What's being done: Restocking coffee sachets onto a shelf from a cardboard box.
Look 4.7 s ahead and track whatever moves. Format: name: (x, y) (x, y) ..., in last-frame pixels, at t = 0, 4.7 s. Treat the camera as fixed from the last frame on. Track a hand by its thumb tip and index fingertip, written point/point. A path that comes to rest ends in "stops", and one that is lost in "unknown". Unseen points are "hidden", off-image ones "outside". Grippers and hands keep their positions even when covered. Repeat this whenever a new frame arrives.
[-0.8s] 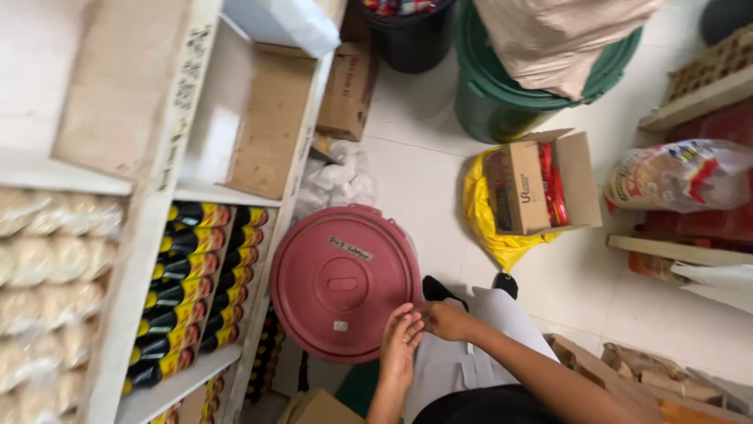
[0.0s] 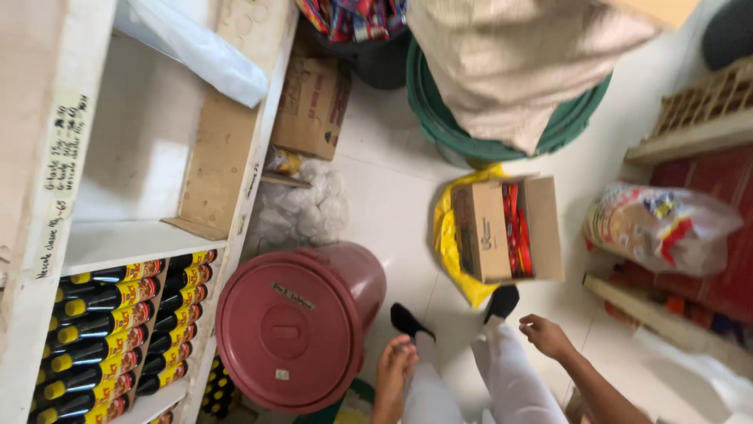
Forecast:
left hand: (403, 351)/(407, 341) (420, 354)/(425, 343)
right hand: (522, 328)/(522, 323) (573, 270)/(557, 263)

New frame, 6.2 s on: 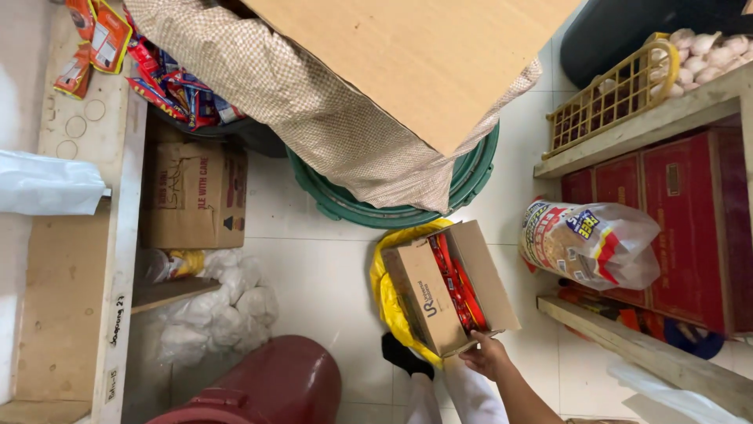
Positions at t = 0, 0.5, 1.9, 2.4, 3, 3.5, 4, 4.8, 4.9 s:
open cardboard box of red coffee sachets: (449, 286) (463, 278) outside outside outside outside outside outside outside
left hand: (383, 404)/(381, 391) (432, 285)/(424, 257) outside outside outside outside outside outside outside
right hand: (474, 332)/(471, 339) (481, 343)/(475, 353) unknown

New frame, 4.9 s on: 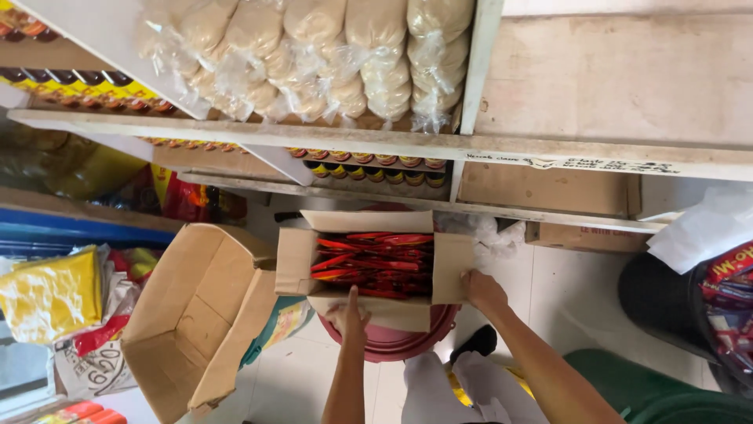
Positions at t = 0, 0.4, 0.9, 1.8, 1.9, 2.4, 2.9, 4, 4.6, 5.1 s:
open cardboard box of red coffee sachets: (372, 267) (368, 269) (369, 282) stops
red Great Taste coffee pouch: hidden hidden hidden hidden hidden (381, 256) (391, 275) (458, 244) (519, 265) (548, 260)
left hand: (355, 290)/(338, 306) (355, 296)/(345, 300) (370, 313)/(365, 323) (384, 274)/(382, 262) (383, 271)/(382, 261) (379, 256)/(381, 254) (378, 252)/(382, 229) (446, 256)/(447, 251) (485, 262)/(451, 235) (513, 271)/(507, 251)
right hand: (465, 273)/(473, 277) (446, 303)/(454, 270) (448, 301)/(450, 262) (442, 323)/(441, 293) (440, 326)/(438, 299) (438, 322)/(435, 298) (418, 292)/(412, 285) (500, 260)/(494, 249) (545, 255)/(541, 248) (600, 216)/(545, 223)

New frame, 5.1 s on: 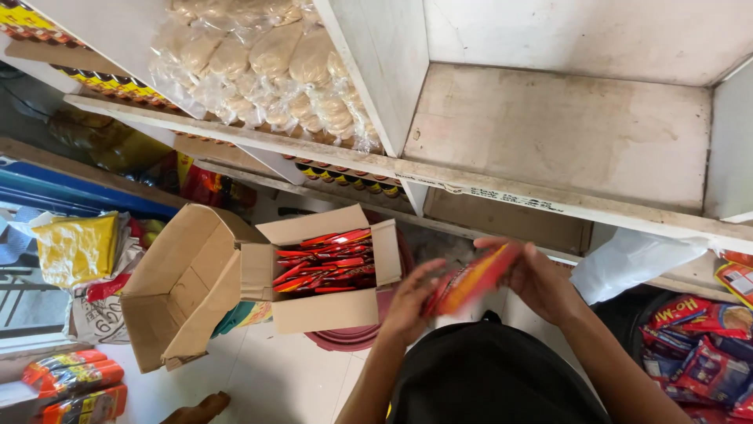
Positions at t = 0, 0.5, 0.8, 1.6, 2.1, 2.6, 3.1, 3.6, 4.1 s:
red Great Taste coffee pouch: (473, 279) (424, 266) (408, 255) (394, 252) (394, 277) (409, 264) (419, 213) (466, 93) (459, 76)
left hand: (442, 281)/(445, 262) (408, 267)/(435, 265) (362, 234)/(390, 231) (378, 228)/(378, 226) (393, 263)/(390, 255) (404, 269)/(401, 265) (405, 233)/(400, 243) (464, 144)/(441, 113) (488, 141)/(450, 121)
right hand: (521, 249)/(481, 245) (454, 261)/(454, 271) (443, 253)/(442, 265) (413, 288)/(419, 276) (402, 266)/(407, 264) (426, 241)/(423, 243) (436, 221)/(442, 213) (479, 78)/(476, 72) (469, 82)/(483, 60)

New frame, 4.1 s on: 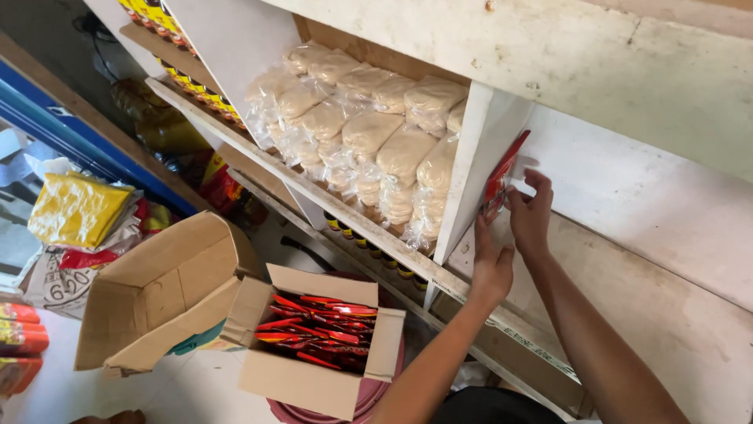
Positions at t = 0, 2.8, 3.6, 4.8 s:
red Great Taste coffee pouch: (502, 177) (523, 159) stops
left hand: (511, 246)/(481, 214) outside (320, 331)/(327, 322) (322, 292)/(330, 289)
right hand: (510, 186)/(528, 172) (521, 218)/(535, 189) (362, 356)/(359, 346) (355, 342)/(352, 334)

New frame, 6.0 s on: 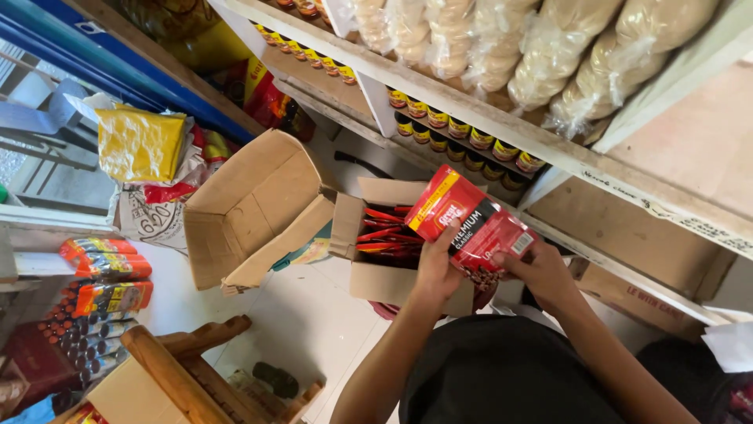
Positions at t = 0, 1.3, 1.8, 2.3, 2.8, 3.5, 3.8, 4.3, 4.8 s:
red Great Taste coffee pouch: (468, 230) (731, 156) (704, 73) (711, 47) (710, 36) (707, 40) (703, 40) (710, 30) (707, 28)
left hand: (458, 220)/(456, 219) (748, 184)/outside (706, 114)/(672, 79) (694, 141)/(647, 102) (704, 136)/(644, 106) (699, 141)/(633, 109) (694, 145)/(629, 111) (681, 137)/(627, 110) (666, 164)/(669, 133)
right hand: (496, 257)/(502, 253) (635, 218)/(719, 142) (649, 141)/(715, 76) (655, 119)/(717, 66) (657, 100)/(713, 47) (650, 106)/(707, 50) (648, 105)/(703, 49) (649, 99)/(704, 48) (707, 112)/(726, 75)

